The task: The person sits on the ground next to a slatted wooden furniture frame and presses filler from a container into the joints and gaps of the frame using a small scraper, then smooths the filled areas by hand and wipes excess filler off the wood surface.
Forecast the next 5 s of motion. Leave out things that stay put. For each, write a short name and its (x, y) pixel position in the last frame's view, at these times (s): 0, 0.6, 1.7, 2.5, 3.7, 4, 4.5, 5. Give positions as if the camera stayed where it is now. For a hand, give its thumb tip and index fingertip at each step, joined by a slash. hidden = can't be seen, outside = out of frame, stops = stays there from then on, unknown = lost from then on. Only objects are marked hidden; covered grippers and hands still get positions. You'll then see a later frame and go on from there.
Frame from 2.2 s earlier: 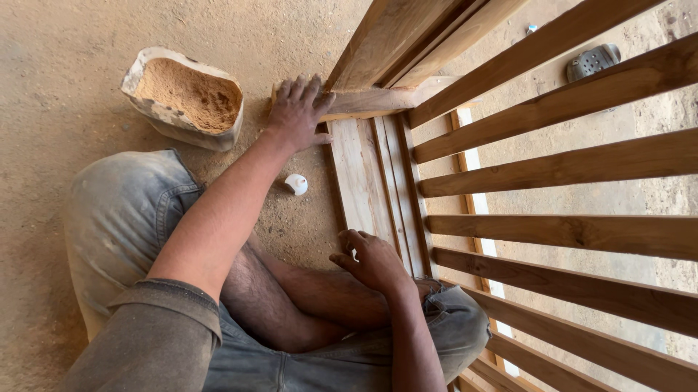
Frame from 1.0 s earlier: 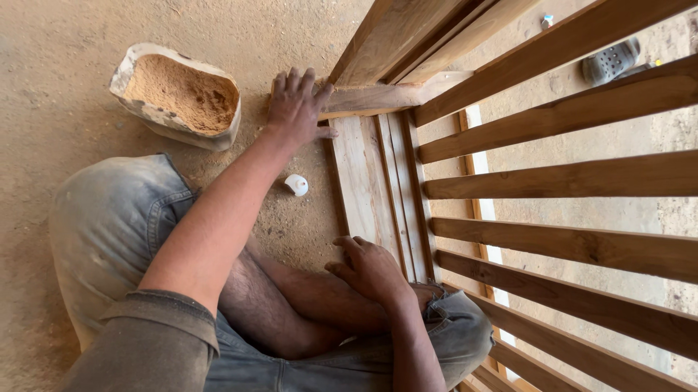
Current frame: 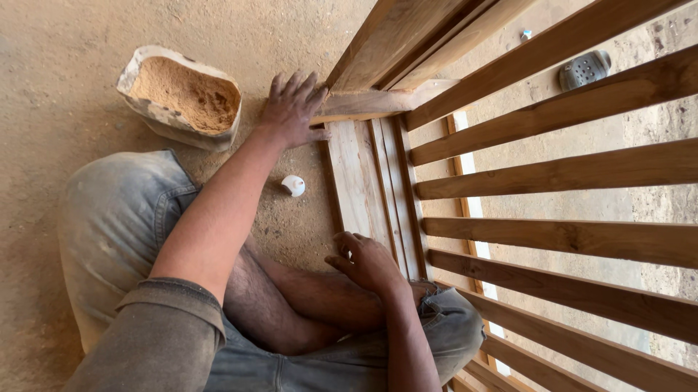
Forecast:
left hand: (335, 134)/(328, 81) (333, 133)/(325, 83) (339, 149)/(339, 96) (343, 147)/(316, 86) (338, 145)/(341, 92) (347, 140)/(320, 83) (352, 147)/(330, 82) (347, 147)/(333, 85)

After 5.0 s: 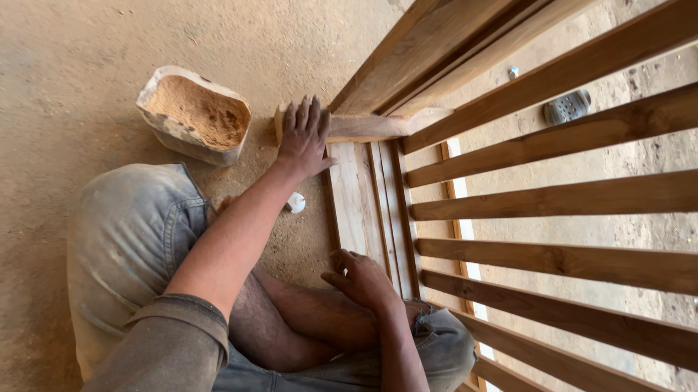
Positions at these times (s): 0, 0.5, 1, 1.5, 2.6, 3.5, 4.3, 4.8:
left hand: (339, 163)/(328, 104) (317, 164)/(330, 116) (337, 149)/(325, 91) (335, 160)/(332, 107) (330, 161)/(328, 114) (327, 163)/(323, 108) (313, 151)/(326, 112) (336, 157)/(340, 118)
right hand: (324, 275)/(334, 263) (320, 280)/(328, 258) (327, 275)/(336, 262) (323, 276)/(331, 259) (325, 278)/(333, 259) (324, 278)/(332, 258) (325, 282)/(332, 261) (330, 252)/(344, 228)

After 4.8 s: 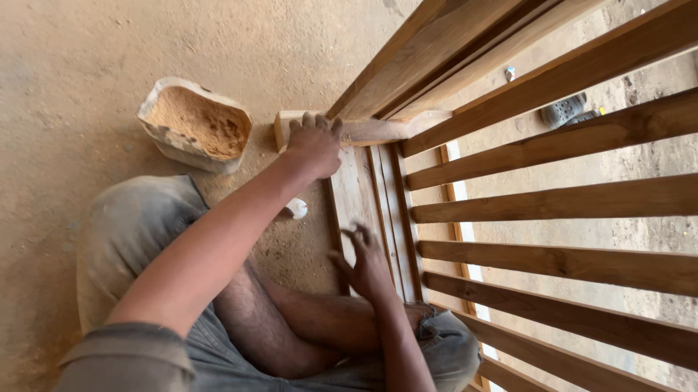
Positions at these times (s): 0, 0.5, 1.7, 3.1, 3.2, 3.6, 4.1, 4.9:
left hand: (333, 157)/(336, 118) (312, 79)/(289, 20) (358, 101)/(336, 40) (356, 100)/(333, 42) (353, 101)/(332, 43) (358, 101)/(336, 40) (359, 104)/(339, 44) (368, 104)/(348, 45)
right hand: (329, 254)/(343, 229) (319, 162)/(336, 130) (358, 125)/(382, 122) (352, 135)/(375, 116) (356, 133)/(382, 113) (351, 151)/(388, 134) (363, 126)/(394, 112) (363, 125)/(385, 117)

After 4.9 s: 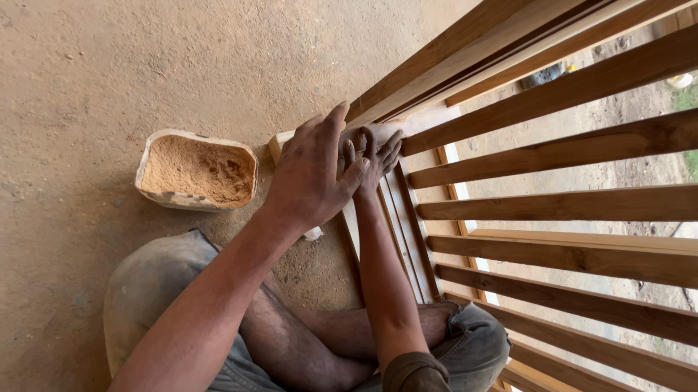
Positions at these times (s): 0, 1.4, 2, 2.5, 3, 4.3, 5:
small white glue bottle: (313, 233) (313, 233) (313, 233) (313, 233) (313, 233) (402, 171) (401, 160)
left hand: (366, 164)/(339, 106) (372, 169)/(350, 106) (355, 138)/(328, 77) (361, 137)/(330, 76) (367, 139)/(344, 83) (364, 162)/(342, 111) (368, 167)/(347, 111)
right hand: (345, 143)/(364, 131) (334, 147)/(374, 121) (318, 159)/(323, 145) (328, 159)/(337, 132) (342, 174)/(336, 171) (385, 173)/(398, 165) (388, 164)/(400, 151)

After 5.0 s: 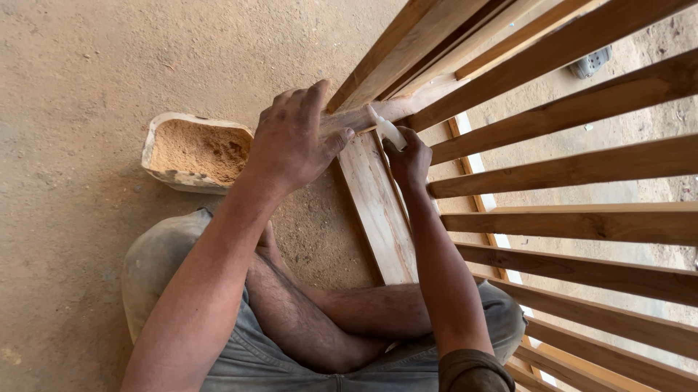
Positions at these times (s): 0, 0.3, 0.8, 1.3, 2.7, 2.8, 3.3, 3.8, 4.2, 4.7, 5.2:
small white glue bottle: (389, 132) (390, 132) (387, 132) (386, 133) (386, 132) (390, 135) (382, 141) stops
left hand: (348, 137)/(323, 81) (351, 138)/(325, 82) (353, 139)/(327, 84) (356, 135)/(328, 82) (356, 134)/(330, 81) (356, 136)/(329, 82) (357, 133)/(328, 81) (358, 135)/(333, 83) stops

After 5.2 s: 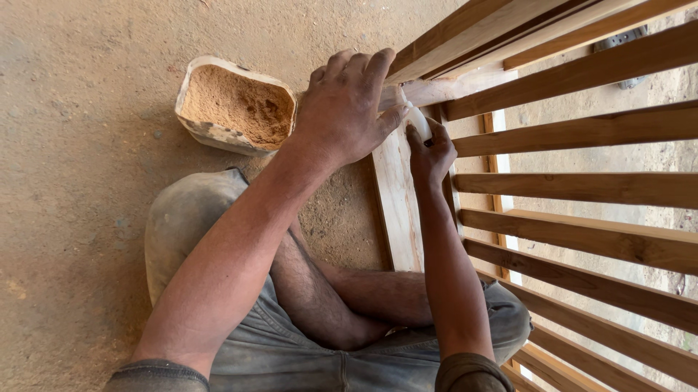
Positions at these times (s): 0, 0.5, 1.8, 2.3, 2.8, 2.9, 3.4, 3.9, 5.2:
right hand: (410, 128)/(422, 119) (406, 127)/(419, 118) (406, 126)/(418, 120) (403, 127)/(415, 119) (403, 127)/(416, 119) (400, 128)/(414, 120) (397, 127)/(413, 119) (397, 127)/(412, 120) (390, 126)/(408, 116)

